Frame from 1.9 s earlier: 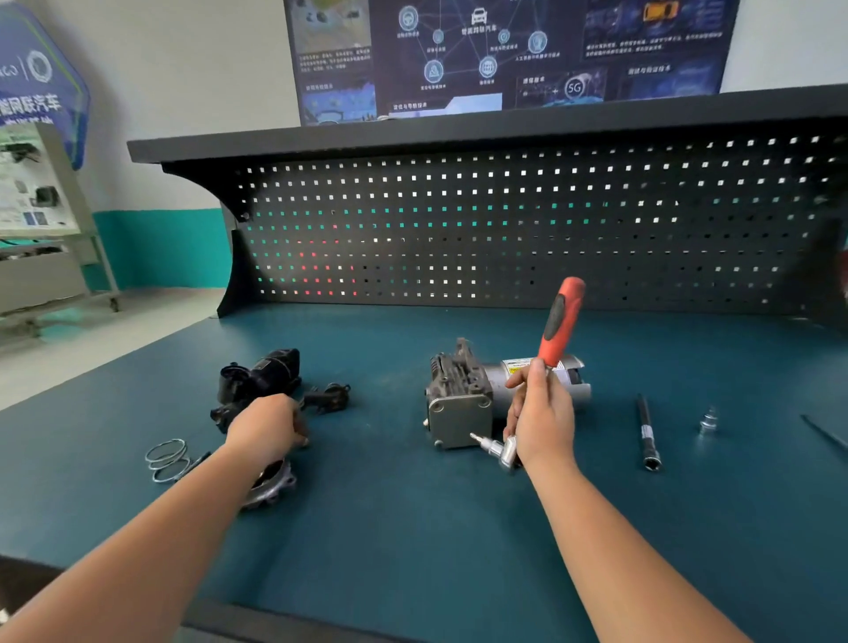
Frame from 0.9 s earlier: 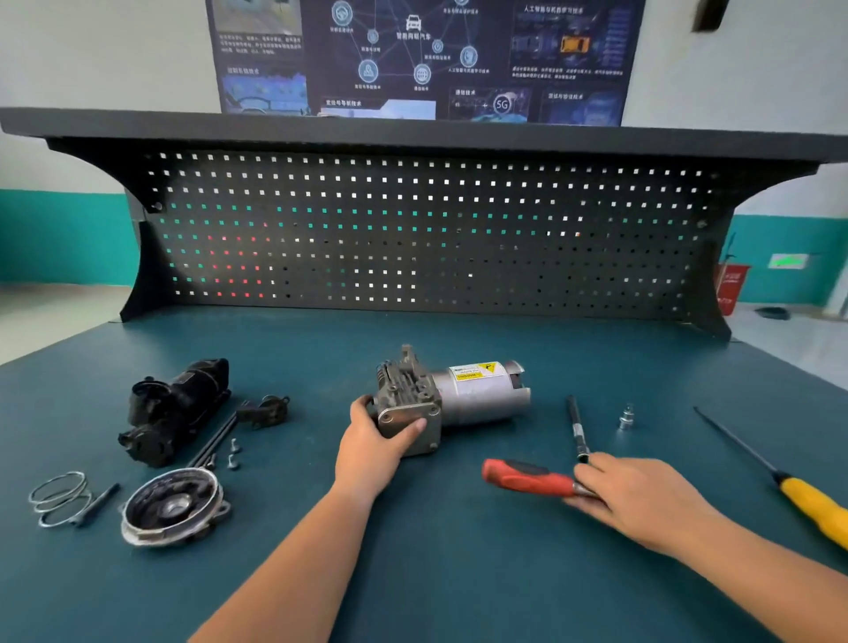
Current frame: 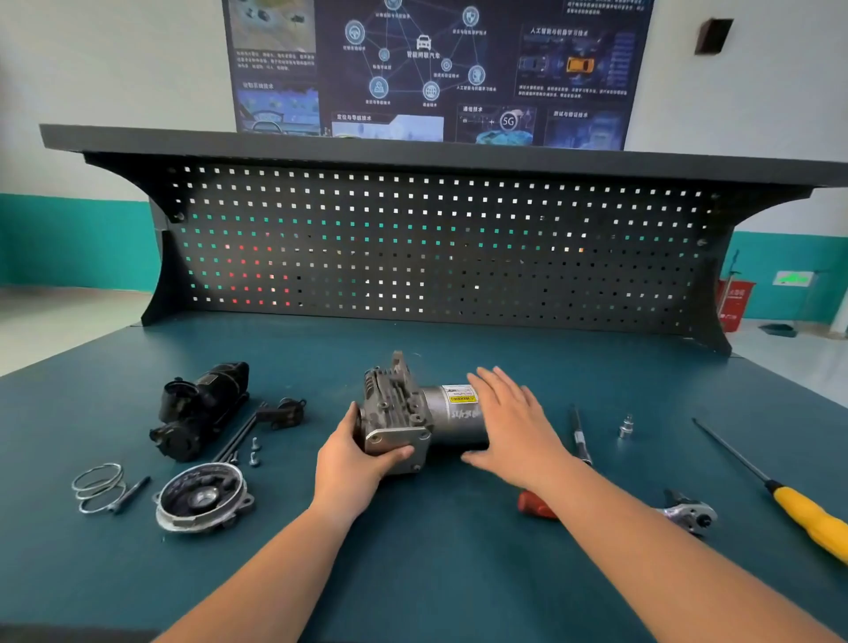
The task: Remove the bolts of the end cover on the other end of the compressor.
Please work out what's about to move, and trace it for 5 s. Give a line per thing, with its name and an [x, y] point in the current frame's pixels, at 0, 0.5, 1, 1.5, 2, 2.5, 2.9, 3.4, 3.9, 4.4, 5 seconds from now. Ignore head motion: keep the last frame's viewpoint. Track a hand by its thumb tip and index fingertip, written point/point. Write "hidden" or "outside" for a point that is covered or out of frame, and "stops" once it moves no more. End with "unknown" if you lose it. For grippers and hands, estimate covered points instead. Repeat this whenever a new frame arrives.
red-handled ratchet wrench: [620, 512] [620, 512] [620, 512] [620, 512] [620, 512] [620, 512] [620, 512] [611, 513] [623, 451] [520, 422] [523, 438]
silver compressor body: [437, 412] [373, 420] [388, 417] [411, 411] [466, 415] [446, 431] [445, 436] [439, 440] [435, 439] [427, 438] [426, 441]
small end cover bolt: hidden hidden [374, 397] [415, 382] [496, 404] [474, 441] stops
left hand: [410, 452]/[356, 400] [377, 396]/[367, 308] [405, 434]/[360, 374] [427, 415]/[409, 391] [474, 431]/[436, 406] [448, 454]/[421, 415] [447, 449]/[444, 398] [499, 467]/[484, 410] [496, 458]/[483, 416] [472, 452]/[476, 428] [480, 446]/[455, 393]
right hand: [457, 448]/[469, 366] [352, 467]/[380, 417] [362, 455]/[382, 420] [431, 369]/[433, 308] [508, 413]/[521, 384] [491, 452]/[513, 433] [628, 501]/[632, 479] [619, 515]/[635, 509] [638, 446]/[644, 475] [562, 410]/[534, 433] [572, 419]/[539, 435]

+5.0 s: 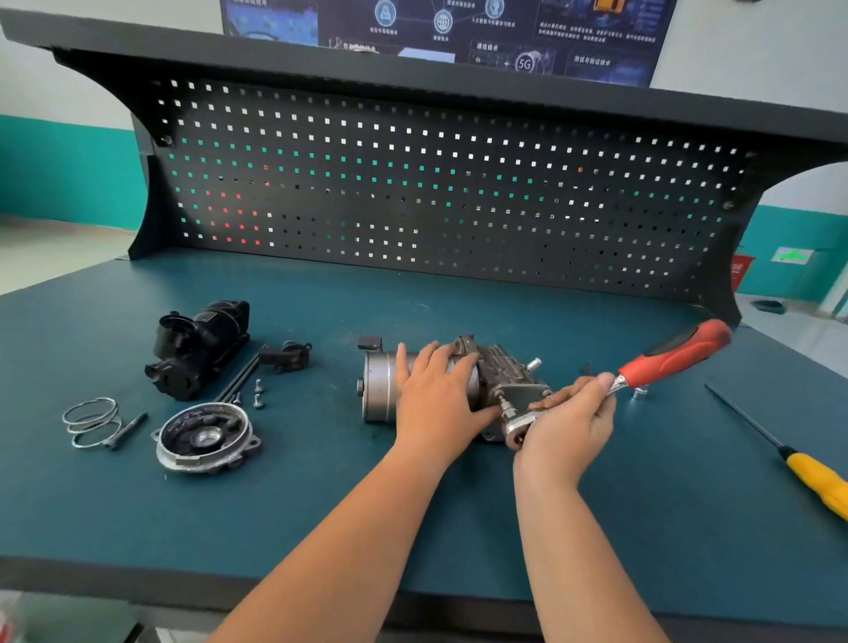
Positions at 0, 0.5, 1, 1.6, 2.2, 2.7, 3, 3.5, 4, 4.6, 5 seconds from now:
red-handled ratchet wrench: [616, 383] [617, 382] [619, 362] [567, 372] [466, 381] [599, 352] [555, 355] [484, 375] [593, 339] [598, 350] [640, 371]
silver compressor body: [454, 388] [456, 391] [463, 393] [483, 389] stops
left hand: [499, 399]/[474, 344] [498, 397]/[475, 346] [499, 400]/[475, 350] [501, 393]/[494, 427] [500, 400]/[518, 403] [513, 405]/[525, 417] [517, 407]/[530, 421] [506, 418]/[529, 418] [522, 409]/[535, 420] [510, 405]/[527, 415] [513, 397]/[528, 413]
right hand: [606, 375]/[570, 389] [588, 364]/[562, 389] [579, 344]/[561, 375] [513, 363]/[524, 400] [448, 380]/[474, 400] [551, 343]/[538, 382] [504, 334]/[525, 386] [442, 370]/[466, 384] [550, 318]/[547, 359] [544, 320]/[534, 358] [597, 344]/[575, 373]

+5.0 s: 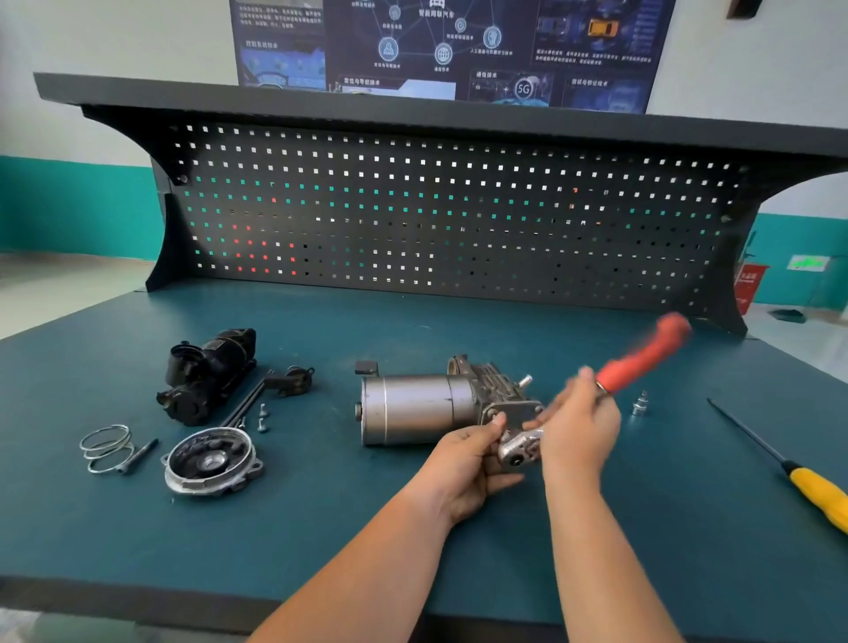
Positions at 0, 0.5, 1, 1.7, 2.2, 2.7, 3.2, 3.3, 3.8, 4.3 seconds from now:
red-handled ratchet wrench: [595, 391] [518, 371] [456, 404] [552, 372] [538, 369] [473, 396] [584, 386] [511, 372] [599, 403] [576, 373]
left hand: [506, 416]/[520, 432] [509, 432]/[519, 440] [507, 437]/[523, 432] [501, 420]/[525, 432] [502, 421]/[522, 436] [504, 447]/[515, 444] [499, 424]/[515, 435] [503, 430]/[519, 438] [510, 426]/[523, 437] [506, 420]/[520, 433]
right hand: [583, 363]/[562, 392] [496, 347]/[505, 386] [435, 395]/[451, 409] [523, 340]/[522, 393] [512, 356]/[509, 380] [443, 389]/[460, 379] [571, 361]/[565, 362] [479, 356]/[496, 360] [593, 378]/[578, 389] [555, 350]/[553, 363]

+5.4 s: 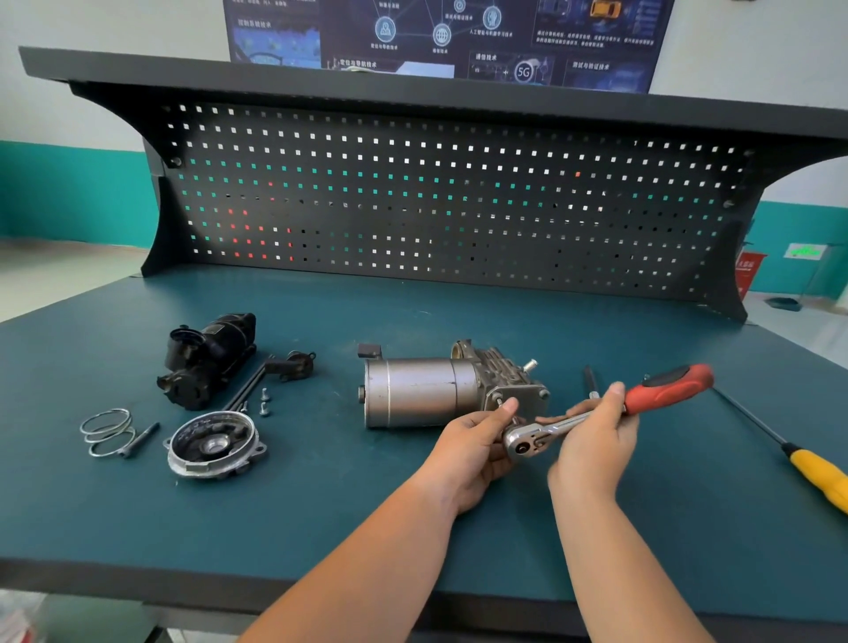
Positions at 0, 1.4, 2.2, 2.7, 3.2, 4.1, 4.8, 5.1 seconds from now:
red-handled ratchet wrench: [613, 407] [625, 385] [611, 391] [613, 392] [585, 372] [611, 390] [610, 402] [490, 367]
left hand: [518, 400]/[520, 421] [514, 402]/[527, 429] [503, 412]/[501, 375] [489, 411]/[499, 378] [509, 409]/[499, 439] [508, 408]/[525, 423] [510, 409]/[525, 426] [509, 420]/[526, 427]
right hand: [617, 384]/[594, 393] [624, 365]/[603, 384] [608, 369]/[585, 390] [611, 368]/[585, 391] [575, 355]/[562, 367] [610, 367]/[584, 385] [615, 374]/[590, 393] [462, 358]/[479, 361]

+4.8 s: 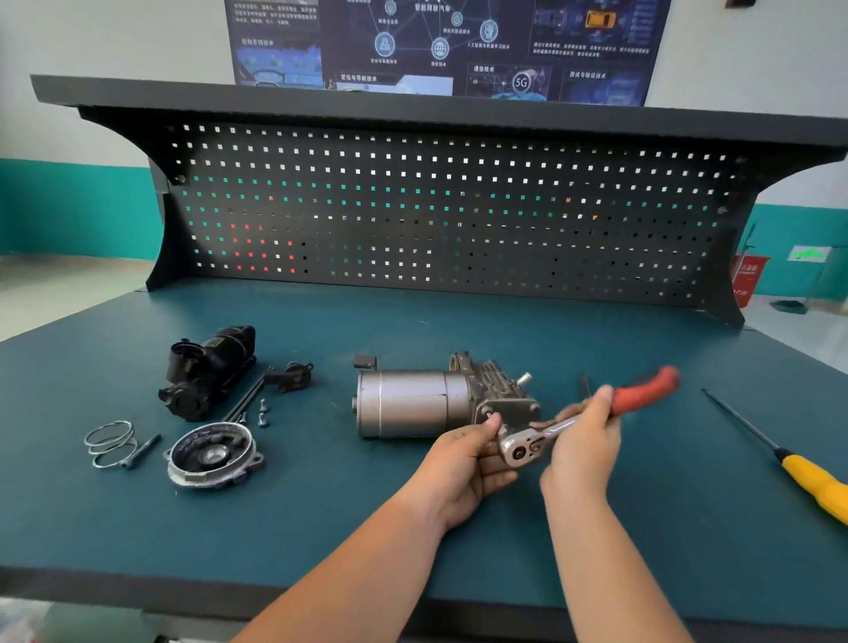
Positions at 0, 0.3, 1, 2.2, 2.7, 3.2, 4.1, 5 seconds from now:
red-handled ratchet wrench: [598, 410] [475, 377] [556, 380] [556, 370] [459, 387] [472, 395] [530, 374] [575, 388]
left hand: [500, 417]/[515, 434] [500, 428]/[516, 435] [502, 421]/[522, 435] [508, 422]/[514, 438] [503, 434]/[519, 432] [496, 431]/[509, 434] [507, 435]/[510, 449] [507, 425]/[519, 447]
right hand: [602, 382]/[578, 400] [447, 369]/[465, 371] [525, 358]/[531, 368] [530, 355]/[531, 390] [441, 377]/[464, 399] [455, 384]/[464, 407] [506, 368]/[511, 401] [545, 377]/[539, 407]

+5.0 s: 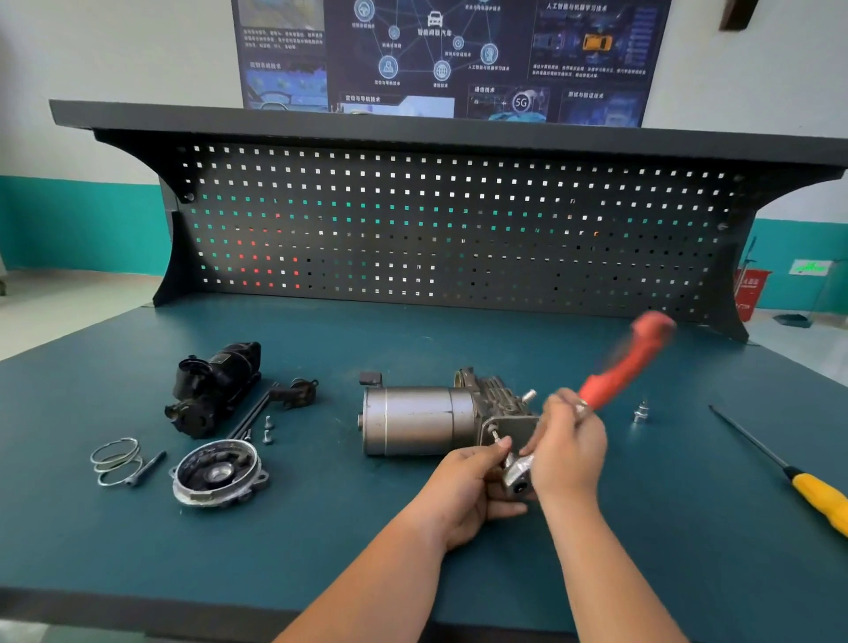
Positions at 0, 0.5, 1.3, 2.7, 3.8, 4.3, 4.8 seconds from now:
red-handled ratchet wrench: [582, 407] [596, 419] [603, 428] [593, 417] [650, 503] stops
small end cover bolt: [493, 430] [491, 429] [493, 432] [490, 438] hidden [302, 455] hidden
left hand: [514, 443]/[526, 466] [507, 432]/[520, 453] [509, 439]/[519, 462] [499, 427]/[516, 447] [467, 457]/[473, 496] [296, 457]/[294, 489] [262, 474]/[264, 492]
right hand: [552, 395]/[546, 426] [560, 400]/[553, 429] [570, 407]/[567, 433] [563, 400]/[556, 434] [590, 460]/[603, 448] [300, 462]/[295, 458] [306, 420]/[296, 429]

